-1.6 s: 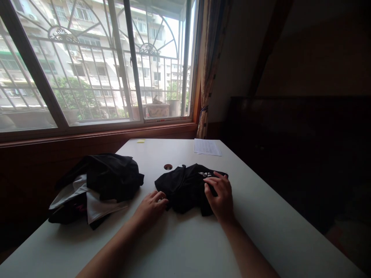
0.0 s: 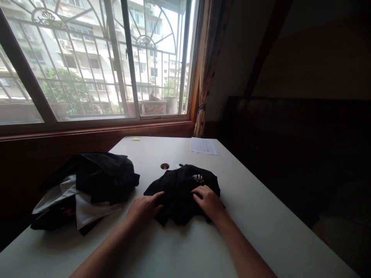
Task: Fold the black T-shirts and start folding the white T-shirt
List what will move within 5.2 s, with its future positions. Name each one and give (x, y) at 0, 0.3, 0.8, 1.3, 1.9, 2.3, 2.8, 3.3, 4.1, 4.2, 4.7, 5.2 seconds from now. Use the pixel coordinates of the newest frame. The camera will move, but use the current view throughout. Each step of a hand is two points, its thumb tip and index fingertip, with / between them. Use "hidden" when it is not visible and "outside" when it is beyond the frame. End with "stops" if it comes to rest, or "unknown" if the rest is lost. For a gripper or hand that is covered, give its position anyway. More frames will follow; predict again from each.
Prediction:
black T-shirt with white LIFE print: (183, 194) (182, 194) (178, 195) (178, 194) (177, 193) (176, 194) (180, 196) (182, 198) (178, 199) (177, 200) (175, 206) (174, 210)
left hand: (159, 206)/(163, 193) (156, 203)/(162, 194) (140, 184)/(143, 188) (136, 182)/(139, 184) (135, 178)/(134, 187) (139, 178)/(138, 187) (143, 181)/(143, 186) (156, 203)/(165, 200) (136, 187)/(142, 183) (135, 186)/(141, 183) (138, 182)/(143, 180) (139, 183)/(144, 180)
right hand: (196, 194)/(191, 194) (199, 189)/(195, 187) (199, 186)/(199, 185) (186, 210)/(188, 203) (199, 188)/(196, 188) (210, 182)/(208, 182) (214, 180)/(214, 180) (209, 187)/(207, 194) (199, 211)/(198, 217) (194, 208)/(188, 202) (176, 246)/(167, 240) (171, 192)/(166, 188)

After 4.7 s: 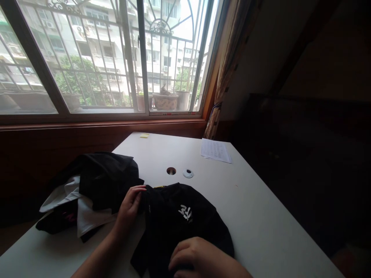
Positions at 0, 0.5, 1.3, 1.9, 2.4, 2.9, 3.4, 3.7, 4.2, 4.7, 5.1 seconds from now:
black T-shirt with white LIFE print: (180, 227) (179, 231) (191, 215) (189, 235) (187, 246) (189, 247) (198, 253) (192, 250) (192, 252) (193, 254) (194, 198)
left hand: (141, 193)/(146, 191) (142, 195)/(147, 191) (150, 200)/(154, 198) (158, 214)/(162, 206) (157, 214)/(161, 204) (156, 212)/(162, 202) (151, 205)/(156, 203) (153, 207)/(156, 209) (165, 225)/(173, 211) (152, 216)/(159, 211) (147, 145)/(148, 129)
right hand: outside/(167, 274) (176, 207)/(170, 201) (217, 200)/(220, 204) (217, 240)/(226, 256) (240, 220)/(235, 206) (252, 221)/(244, 214) (270, 227)/(266, 224) (256, 249)/(245, 226) (239, 247)/(225, 237) unknown

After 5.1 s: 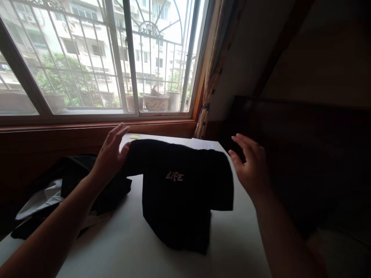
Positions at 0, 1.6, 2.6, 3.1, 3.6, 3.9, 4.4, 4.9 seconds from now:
black T-shirt with white LIFE print: (177, 193) (178, 203) (162, 216) (168, 216) (186, 220) stops
pile of black and white clothes: (71, 195) (71, 195) (71, 195) (71, 195) (71, 195) (71, 195) (78, 183) (80, 182)
left hand: (131, 144)/(131, 128) (158, 260)/(156, 215) unknown
right hand: (232, 151)/(232, 138) (206, 234)/(194, 224) (187, 261)/(183, 244) (212, 240)/(215, 253) (237, 240)/(242, 250) (227, 235)/(225, 225) (204, 236)/(200, 215) (204, 243)/(200, 220)

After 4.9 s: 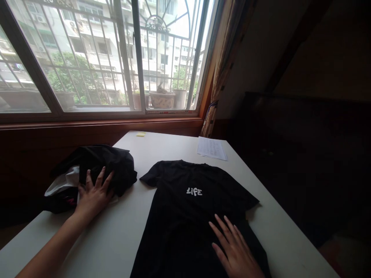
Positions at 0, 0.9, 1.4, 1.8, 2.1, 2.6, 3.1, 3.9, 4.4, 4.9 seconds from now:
black T-shirt with white LIFE print: (194, 221) (190, 223) (185, 232) (186, 233) (185, 230) (189, 229) (205, 233) (204, 232) (192, 232) (191, 233)
left hand: (112, 187)/(113, 173) (136, 245)/(147, 222) unknown
right hand: (214, 246)/(210, 222) (202, 258)/(197, 233) outside/(197, 259) unknown

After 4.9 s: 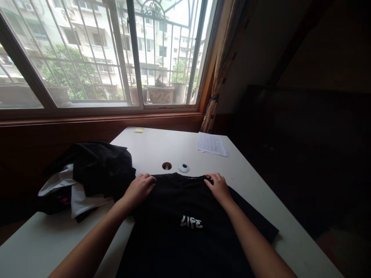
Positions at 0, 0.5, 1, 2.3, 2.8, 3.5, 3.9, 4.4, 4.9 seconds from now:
black T-shirt with white LIFE print: (191, 232) (191, 232) (190, 225) stops
left hand: (155, 183)/(157, 182) (171, 178)/(169, 176) (166, 171)/(168, 169) (177, 184)/(178, 172) (176, 183)/(178, 172) (163, 172)/(166, 164) (151, 175)/(151, 173) (152, 171)/(154, 170) (197, 175)/(199, 168)
right hand: (207, 180)/(206, 176) (203, 179)/(207, 180) (200, 168)/(200, 167) (207, 170)/(205, 169) (231, 196)/(226, 187) (211, 177)/(210, 178) (212, 175)/(212, 177) (218, 175)/(217, 176) (226, 183)/(224, 183)

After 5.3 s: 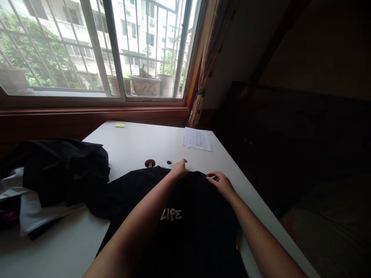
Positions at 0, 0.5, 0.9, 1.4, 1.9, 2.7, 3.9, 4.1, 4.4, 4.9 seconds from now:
left hand: (188, 171)/(187, 162) (183, 168)/(188, 165) (184, 165)/(186, 167) (182, 164)/(186, 166) (195, 182)/(197, 176) (197, 186)/(196, 175) (112, 192)/(114, 179) (108, 191)/(110, 182) (105, 177)/(106, 177) (121, 174)/(125, 172)
right hand: (208, 178)/(207, 177) (208, 179)/(207, 178) (209, 178)/(207, 177) (211, 177)/(209, 178) (226, 190)/(231, 194) (232, 187)/(232, 188) (222, 190)/(223, 183) unknown

